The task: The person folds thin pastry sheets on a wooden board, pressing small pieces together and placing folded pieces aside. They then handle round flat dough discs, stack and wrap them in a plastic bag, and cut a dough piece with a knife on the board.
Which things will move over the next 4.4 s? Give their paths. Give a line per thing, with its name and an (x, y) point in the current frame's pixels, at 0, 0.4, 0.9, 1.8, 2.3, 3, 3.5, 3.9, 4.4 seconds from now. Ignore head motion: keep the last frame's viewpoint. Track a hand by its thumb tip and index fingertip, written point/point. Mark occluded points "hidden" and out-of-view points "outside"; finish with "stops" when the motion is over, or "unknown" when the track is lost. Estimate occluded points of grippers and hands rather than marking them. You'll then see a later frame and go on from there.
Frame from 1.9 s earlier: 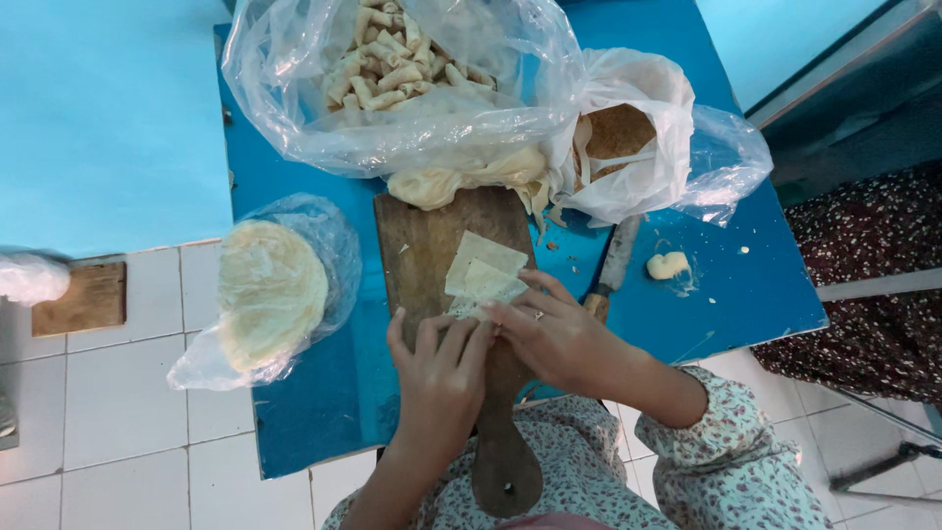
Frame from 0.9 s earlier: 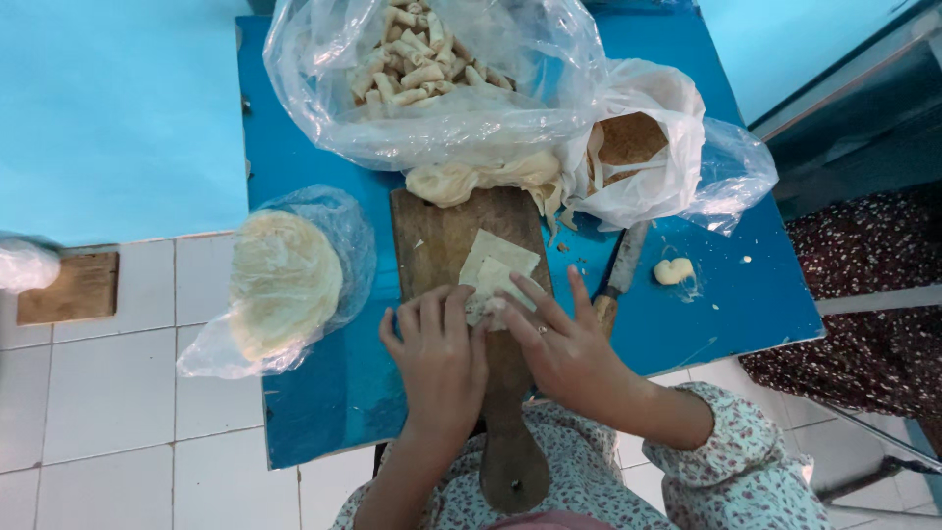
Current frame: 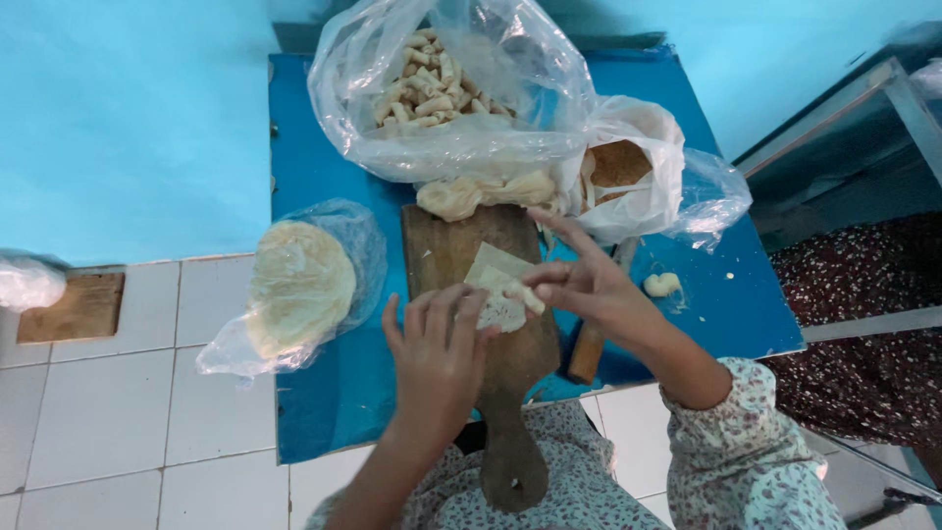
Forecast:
small white plastic spoon: (589, 177) (589, 177) (596, 174) (607, 170) (624, 165) (534, 278) (520, 305) (525, 307) (595, 174)
left hand: (494, 330)/(482, 291) (509, 318)/(520, 285) (460, 104)/(453, 52) (501, 291)/(496, 260) (493, 281)/(486, 253) (467, 333)/(449, 314) (463, 336)/(454, 329) (460, 335)/(462, 316) (447, 337)/(459, 316)
right hand: (539, 292)/(536, 212) (552, 282)/(534, 210) (573, 215)/(578, 167) (625, 174)/(651, 135) (658, 161)/(695, 121) (568, 249)/(584, 204) (571, 318)/(575, 311) (576, 354)/(589, 337) (594, 238)/(612, 203)

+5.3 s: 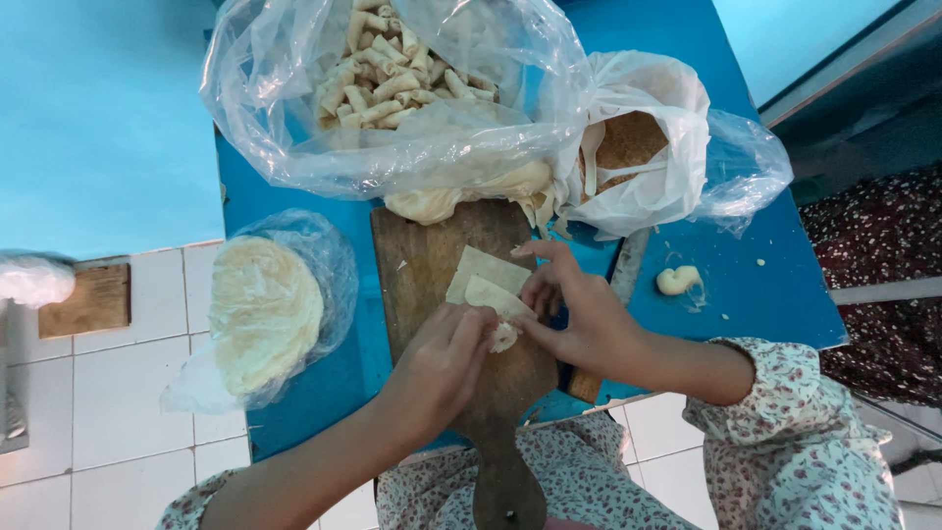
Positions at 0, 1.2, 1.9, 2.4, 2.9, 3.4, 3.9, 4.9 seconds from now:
left hand: (487, 344)/(491, 326) (484, 355)/(495, 323) (484, 364)/(494, 333) (481, 335)/(485, 324) (479, 335)/(484, 318) (480, 341)/(488, 322) (473, 326)/(480, 308) (477, 324)/(477, 309)
right hand: (515, 322)/(521, 251) (512, 349)/(516, 313) (516, 342)/(510, 325) (514, 324)/(503, 272) (505, 327)/(502, 300) (511, 336)/(504, 317) (509, 311)/(507, 278) (538, 349)/(499, 323)

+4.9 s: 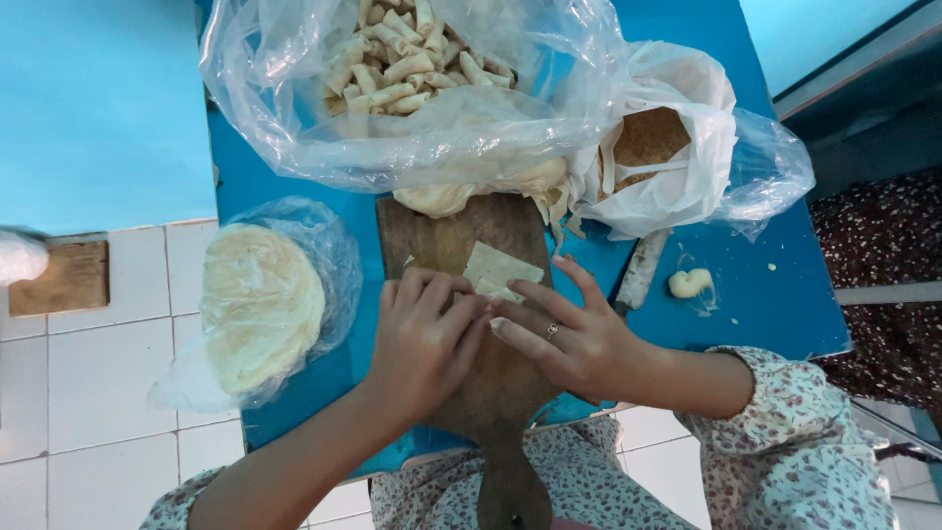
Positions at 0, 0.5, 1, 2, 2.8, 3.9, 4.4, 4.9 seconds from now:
small white plastic spoon: (608, 147) (608, 147) (608, 147) (608, 147) hidden (627, 115) (654, 115) (649, 174)
left hand: (482, 321)/(482, 307) (485, 317)/(481, 299) (474, 297)/(473, 278) (474, 308)/(493, 282) (538, 326)/(556, 285) (525, 308)/(526, 286) (490, 281)/(492, 252) (458, 291)/(427, 258)
right hand: (542, 348)/(505, 321) (517, 312)/(499, 297) (513, 293)/(498, 288) (514, 284)/(506, 218) (602, 176)/(597, 143) (644, 125)/(680, 82) (693, 114)/(744, 69) (687, 173)/(735, 106)

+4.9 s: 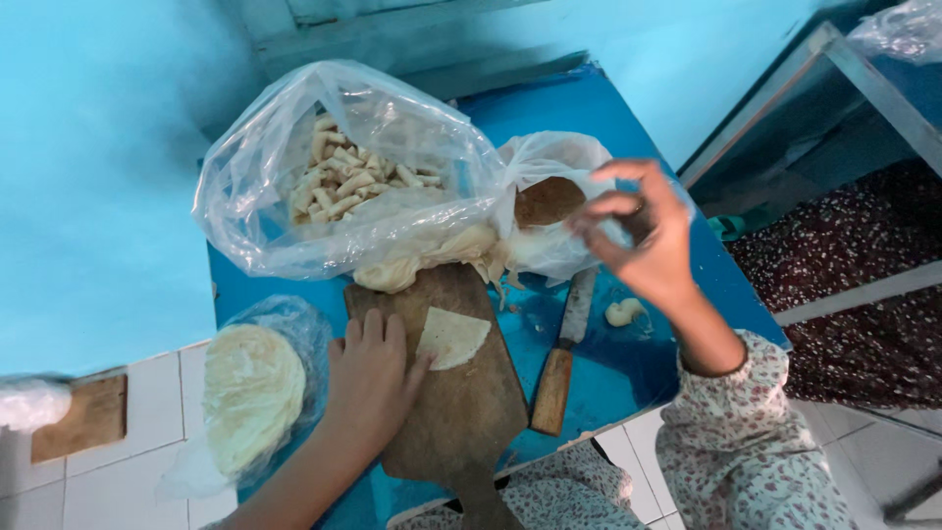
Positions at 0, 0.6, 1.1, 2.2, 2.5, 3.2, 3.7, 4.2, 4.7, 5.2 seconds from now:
small white plastic spoon: (556, 236) (476, 324) (474, 324) (549, 215) (547, 204) (495, 301) (475, 324) (530, 247) (534, 212) (534, 212)
left hand: (427, 360)/(396, 335) (422, 360)/(411, 348) (429, 369)/(405, 349) (432, 370)/(411, 357) stops
right hand: (585, 230)/(600, 177) (503, 329)/(496, 312) (501, 330)/(501, 313) (565, 198)/(561, 171) (574, 191)/(576, 171) (527, 274)/(531, 247) (525, 318)/(517, 319) (583, 236)/(591, 227) (490, 334)/(481, 299) (482, 342)/(481, 295)

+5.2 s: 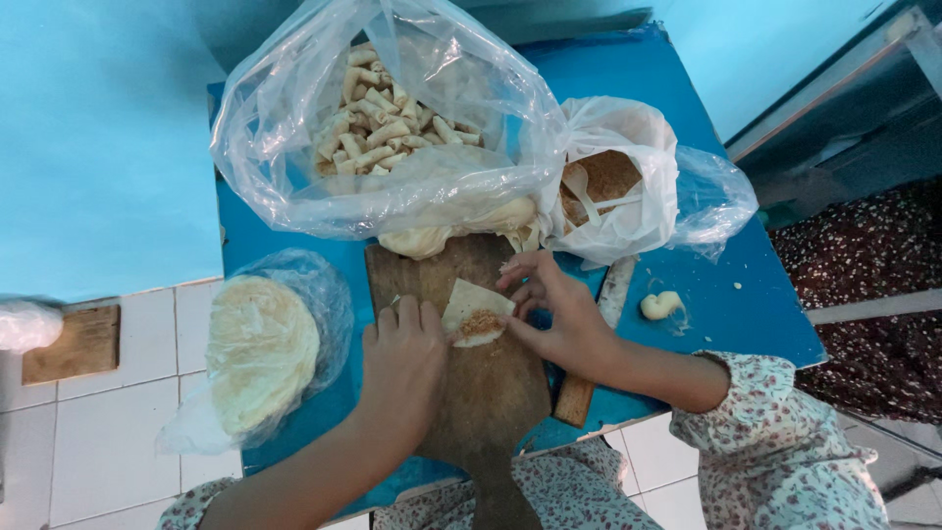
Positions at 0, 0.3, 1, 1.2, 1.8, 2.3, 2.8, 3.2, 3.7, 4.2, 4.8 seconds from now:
left hand: (441, 343)/(429, 329) (433, 362)/(434, 336) (458, 330)/(444, 321) (464, 332)/(453, 318) (466, 350)/(478, 328) (463, 365)/(476, 328) (462, 352)/(474, 326) (465, 335)/(472, 317) (473, 337)/(477, 319) (466, 341)/(472, 318) (458, 320)/(469, 306)
right hand: (504, 320)/(508, 271) (501, 321)/(508, 270) (503, 315)/(506, 267) (502, 320)/(507, 271) (498, 338)/(497, 303) (502, 340)/(493, 300) (494, 334)/(492, 310) (495, 319)/(489, 256) (495, 316)/(485, 273) (489, 325)/(489, 303) (493, 312)/(490, 300)

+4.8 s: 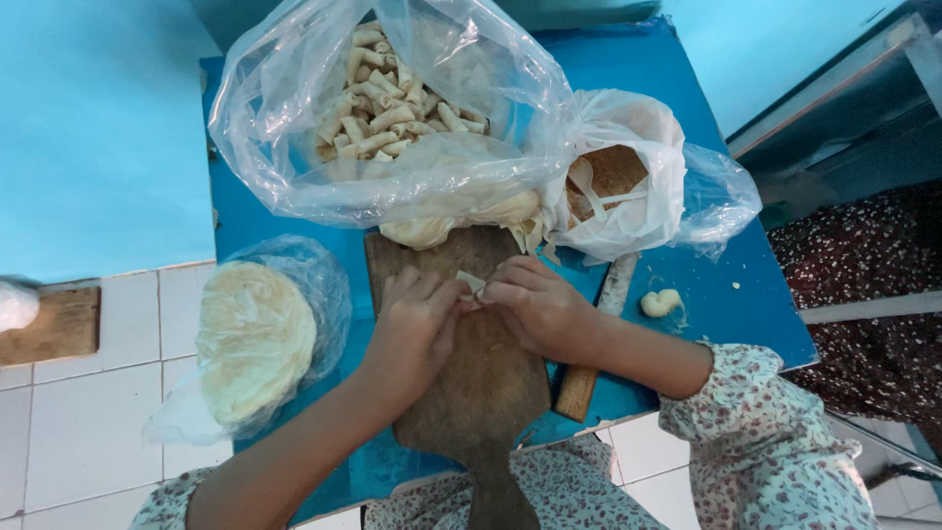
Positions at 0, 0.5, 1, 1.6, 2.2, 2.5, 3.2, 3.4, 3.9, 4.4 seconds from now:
thin pastry sheet: (473, 289) (475, 286) (474, 283) (453, 268) (496, 307) (492, 315) hidden hidden hidden hidden
plastic bag of round dough discs: (258, 339) (258, 339) (258, 339) (258, 339) (258, 339) (258, 339) (258, 339) (258, 339) (256, 324) (208, 332)
left hand: (454, 313)/(466, 299) (463, 312)/(459, 304) (468, 307)/(462, 300) (422, 265)/(426, 224) (480, 326)/(492, 293) (473, 331)/(478, 305) (351, 193)/(374, 142) (322, 71)/(342, 47) (306, 358)/(250, 297) (114, 348)/(143, 331)
right hand: (490, 306)/(489, 293) (500, 324)/(500, 317) (507, 334)/(503, 320) (492, 286)/(459, 244) (499, 290)/(489, 207) (501, 290)/(493, 213) (519, 262)/(522, 227) (513, 258)/(510, 226) (491, 300)/(480, 274) (439, 333)/(433, 283)

